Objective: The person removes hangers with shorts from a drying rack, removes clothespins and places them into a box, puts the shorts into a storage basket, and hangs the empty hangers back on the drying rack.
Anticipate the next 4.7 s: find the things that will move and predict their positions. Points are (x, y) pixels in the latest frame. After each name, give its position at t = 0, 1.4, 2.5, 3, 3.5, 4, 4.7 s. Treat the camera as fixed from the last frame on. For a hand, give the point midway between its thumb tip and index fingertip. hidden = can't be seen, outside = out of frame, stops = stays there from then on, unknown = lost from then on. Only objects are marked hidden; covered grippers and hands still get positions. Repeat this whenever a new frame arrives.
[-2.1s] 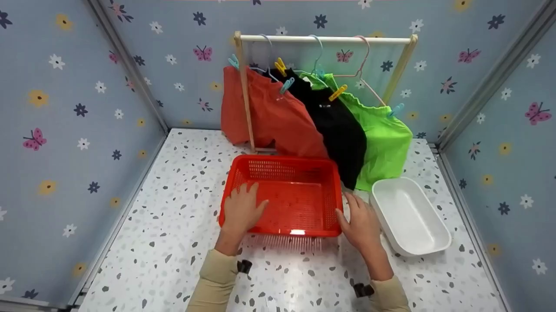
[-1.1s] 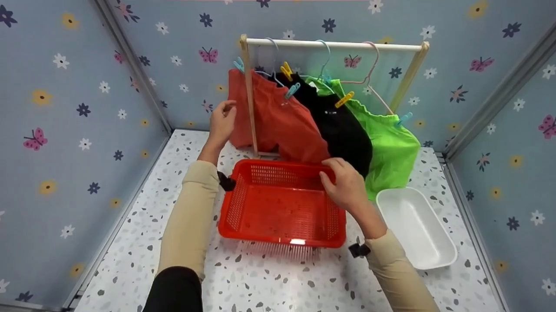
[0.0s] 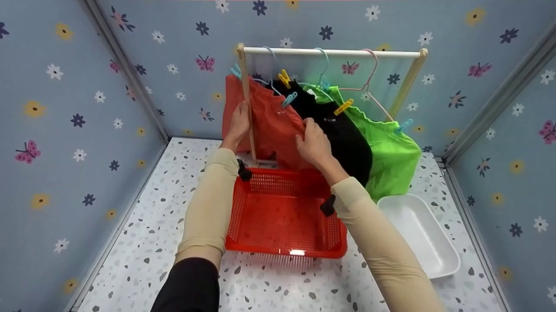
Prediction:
red-orange shorts: (273, 124) (313, 132) (312, 175) (303, 195) (302, 209) stops
light blue wire hanger: (271, 84) (306, 84) (328, 113) (324, 143) (317, 164) (321, 166) (317, 170)
teal clothespin: (289, 100) (332, 89) (370, 124) (363, 151) (354, 170) (356, 172) (352, 175)
teal clothespin: (236, 71) (262, 79) (257, 112) (249, 145) (248, 167) (252, 166) (252, 172)
left hand: (242, 98) (244, 101) (216, 116) (205, 187) (221, 195) (232, 176) (239, 171)
right hand: (293, 126) (351, 118) (387, 148) (376, 170) (367, 182) (367, 186) (365, 187)

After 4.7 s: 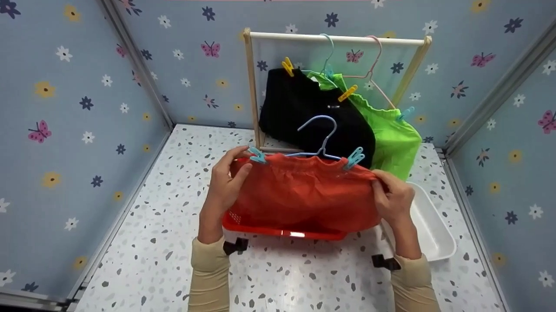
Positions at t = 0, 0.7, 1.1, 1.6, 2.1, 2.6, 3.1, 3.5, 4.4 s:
red-orange shorts: (306, 192) (319, 189) (332, 186) (343, 183) (334, 186) (325, 188) (317, 191) (318, 196) (314, 200)
light blue wire hanger: (320, 153) (337, 150) (352, 144) (363, 141) (355, 145) (341, 148) (333, 151) (336, 159) (332, 168)
teal clothespin: (354, 159) (373, 153) (389, 149) (403, 147) (393, 150) (377, 151) (367, 153) (369, 161) (368, 170)
teal clothespin: (257, 155) (274, 154) (285, 146) (295, 143) (288, 148) (274, 152) (268, 157) (271, 163) (269, 172)
left hand: (245, 153) (263, 149) (276, 142) (286, 137) (277, 141) (267, 145) (265, 161) (266, 166) (263, 172)
right hand: (366, 171) (385, 165) (404, 164) (417, 160) (406, 164) (390, 163) (379, 166) (367, 156) (367, 162)

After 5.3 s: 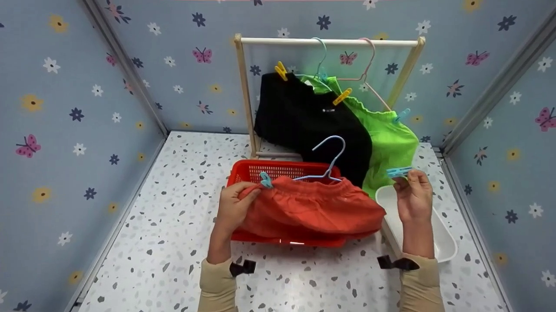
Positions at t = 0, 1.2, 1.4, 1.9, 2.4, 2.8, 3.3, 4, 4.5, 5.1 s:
red-orange shorts: (309, 209) (311, 213) (311, 213) (311, 215) (310, 211) (309, 211) (310, 212) (309, 222) stops
light blue wire hanger: (327, 176) (325, 185) (324, 184) (324, 185) (320, 180) (316, 180) (320, 180) (338, 181) (341, 192) (347, 178)
teal clothespin: (399, 172) (399, 206) stops
teal clothespin: (266, 179) (267, 189) (267, 189) (266, 190) (267, 186) (264, 183) (270, 184) (283, 193) (288, 199) (300, 191)
left hand: (255, 185) (256, 192) (256, 194) (255, 195) (250, 196) (249, 193) (250, 197) (258, 203) stops
right hand: (404, 169) (389, 193) (388, 198) (387, 197) (389, 193) (400, 175) (352, 185) (289, 180) (280, 196) (299, 179)

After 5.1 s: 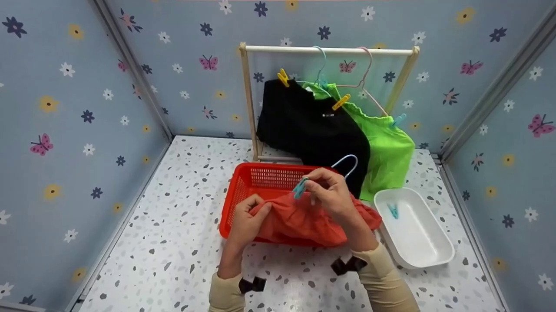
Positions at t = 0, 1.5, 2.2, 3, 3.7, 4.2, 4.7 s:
light blue wire hanger: (345, 178) (326, 189) (323, 188) stops
teal clothespin: (300, 188) (397, 199) (400, 207) stops
left hand: (262, 202) (254, 205) (253, 205) (251, 206) stops
right hand: (299, 178) (392, 185) (397, 194) (395, 190) (369, 188) (345, 199) (344, 200)

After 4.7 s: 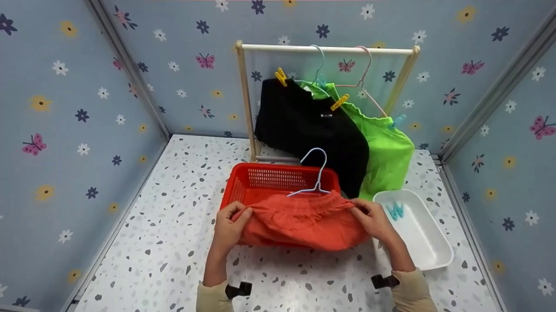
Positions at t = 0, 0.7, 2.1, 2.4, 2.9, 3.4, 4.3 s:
red-orange shorts: (304, 221) (302, 208) (277, 189) (278, 187) (270, 187) stops
light blue wire hanger: (317, 190) (310, 173) (272, 146) (263, 142) (252, 133) (246, 128) (250, 122)
left hand: (244, 208) (242, 185) (238, 152) (231, 150) (221, 143) (213, 140) (221, 136)
right hand: (342, 202) (343, 183) (315, 154) (333, 151) (346, 151) (340, 157) (332, 168)

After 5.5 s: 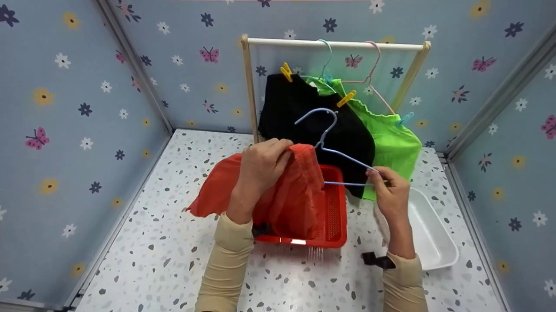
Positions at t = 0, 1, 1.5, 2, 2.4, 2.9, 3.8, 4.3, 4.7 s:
red-orange shorts: (276, 194) (294, 200) (290, 202) (289, 210) stops
light blue wire hanger: (319, 152) (368, 156) (375, 156) (393, 144) (373, 145) (347, 158) (311, 116) (296, 97) (287, 89)
left hand: (287, 144) (289, 150) (273, 161) (277, 187) (266, 173) (244, 149) (240, 91) (243, 85) (243, 85)
right hand: (365, 167) (420, 173) (430, 175) (430, 176) (413, 179) (400, 193) (341, 168) (314, 142) (298, 127)

